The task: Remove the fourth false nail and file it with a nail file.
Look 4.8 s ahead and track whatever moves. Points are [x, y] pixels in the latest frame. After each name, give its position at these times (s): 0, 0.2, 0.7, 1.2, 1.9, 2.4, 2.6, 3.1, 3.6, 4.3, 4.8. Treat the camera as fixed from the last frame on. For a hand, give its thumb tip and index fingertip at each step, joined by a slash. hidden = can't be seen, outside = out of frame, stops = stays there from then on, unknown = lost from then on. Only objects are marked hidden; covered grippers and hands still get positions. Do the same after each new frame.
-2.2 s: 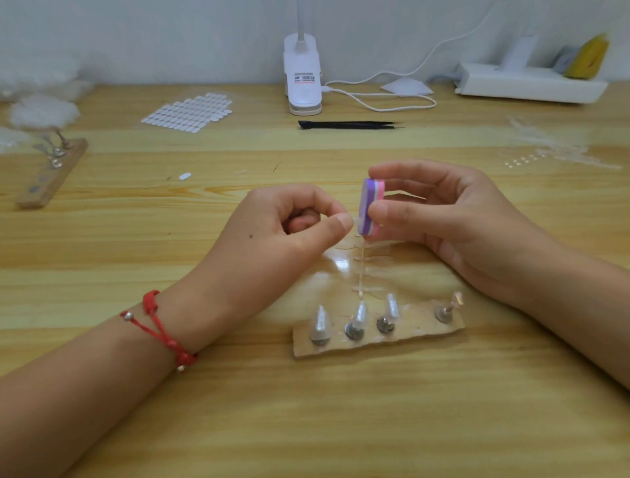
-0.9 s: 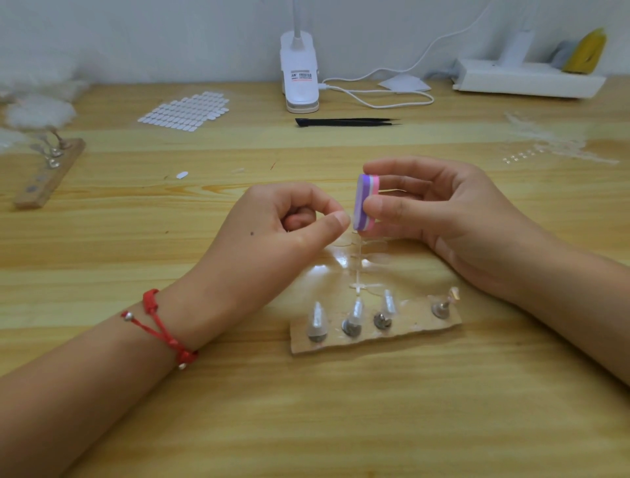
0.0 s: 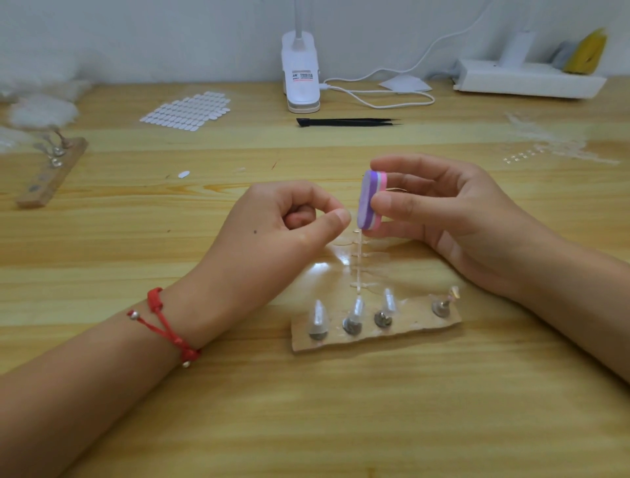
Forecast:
right hand: [383, 212]/[366, 172] [378, 213]/[364, 174] [382, 212]/[364, 172] [379, 216]/[365, 174] [380, 215]/[366, 175] [377, 221]/[362, 181] [377, 220]/[366, 176] [377, 224]/[361, 185] [377, 219]/[364, 179] stops

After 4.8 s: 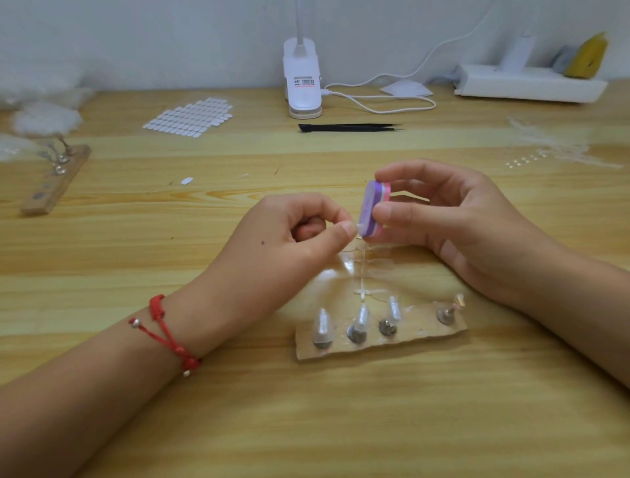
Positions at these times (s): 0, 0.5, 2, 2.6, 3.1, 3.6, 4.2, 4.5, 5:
purple and pink nail buffer: [373, 208] [371, 213] [374, 210] [373, 209] [370, 215] [374, 206] [385, 206] [419, 204] [419, 210]
clear false nail: [358, 227] [355, 221] [359, 234] [358, 232] [356, 230] [359, 230] [353, 206] [363, 204] [367, 217]
left hand: [357, 222]/[357, 240] [354, 218]/[351, 233] [359, 230]/[356, 244] [359, 228]/[356, 244] [356, 225]/[353, 241] [358, 225]/[355, 242] [354, 206]/[352, 218] [366, 209]/[367, 210] [371, 222]/[369, 228]
right hand: [384, 224]/[372, 184] [384, 227]/[371, 189] [383, 223]/[365, 187] [381, 220]/[367, 183] [380, 227]/[362, 190] [385, 218]/[367, 183] [386, 204]/[375, 184] [367, 214]/[364, 212] [368, 211]/[365, 224]

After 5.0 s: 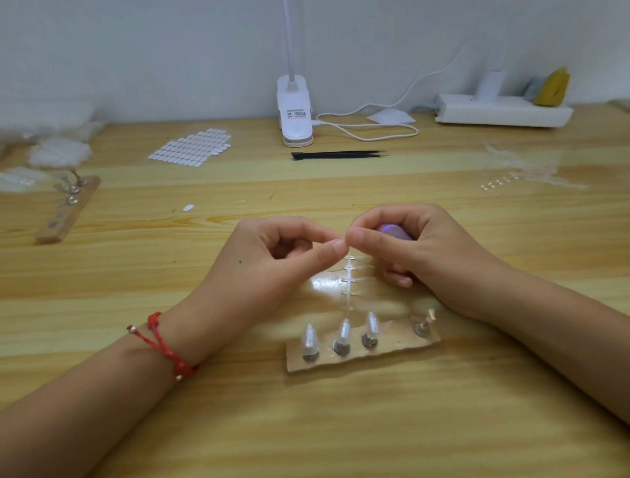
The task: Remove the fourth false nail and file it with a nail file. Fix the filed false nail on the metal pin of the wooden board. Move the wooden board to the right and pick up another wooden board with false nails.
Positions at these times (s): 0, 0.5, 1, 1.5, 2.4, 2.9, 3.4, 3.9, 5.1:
purple and pink nail buffer: [395, 234] [395, 233] [419, 226] [414, 230] [407, 218] [377, 223] stops
clear false nail: [348, 241] [356, 239] [442, 286] [437, 315] [444, 313] [444, 313] hidden hidden hidden
wooden board with four metal pins: [362, 343] [362, 343] [362, 343] [362, 343] [362, 343] [362, 343] outside outside outside
left hand: [351, 246]/[351, 250] [363, 249]/[360, 225] [462, 315]/[450, 285] [476, 337]/[449, 300] [495, 350]/[447, 279] [299, 184]/[296, 192] [309, 247]/[302, 225] outside outside
right hand: [347, 237]/[346, 248] [358, 238]/[353, 258] [395, 184]/[385, 201] [377, 188]/[382, 207] [389, 172]/[368, 180] [457, 382]/[409, 257] outside outside outside

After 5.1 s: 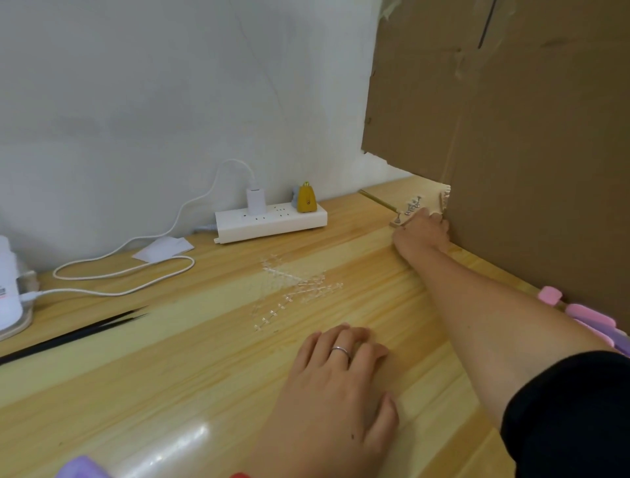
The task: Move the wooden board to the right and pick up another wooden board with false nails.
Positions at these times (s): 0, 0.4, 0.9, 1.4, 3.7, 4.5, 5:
wooden board with four metal pins: [407, 215] [411, 209] [409, 210] [420, 206] hidden hidden hidden
empty clear plastic nail strip: [274, 312] [274, 312] [274, 312] [274, 312] [263, 419] hidden hidden
left hand: [399, 399]/[398, 338] [398, 399]/[397, 339] [398, 396]/[399, 338] [397, 395]/[396, 341] outside outside unknown
right hand: [404, 227]/[424, 214] [386, 227]/[389, 235] [396, 227]/[389, 222] [396, 235]/[398, 240] [269, 379]/[256, 402] [241, 351]/[215, 368] unknown

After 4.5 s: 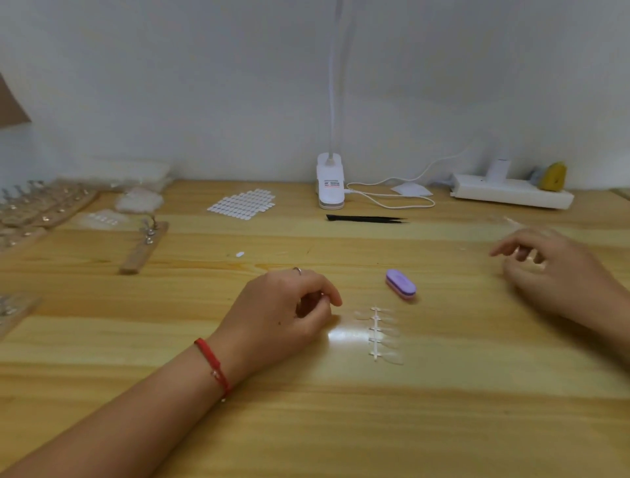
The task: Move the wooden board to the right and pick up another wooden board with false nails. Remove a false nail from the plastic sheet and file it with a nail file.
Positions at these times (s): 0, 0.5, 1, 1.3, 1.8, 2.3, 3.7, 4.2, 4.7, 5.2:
wooden board with five metal pins: hidden outside outside outside outside [448, 422] stops
clear plastic strip of false nails: [376, 333] [376, 333] [376, 333] [376, 333] [376, 333] hidden [429, 324] [429, 296] [431, 330] [428, 321]

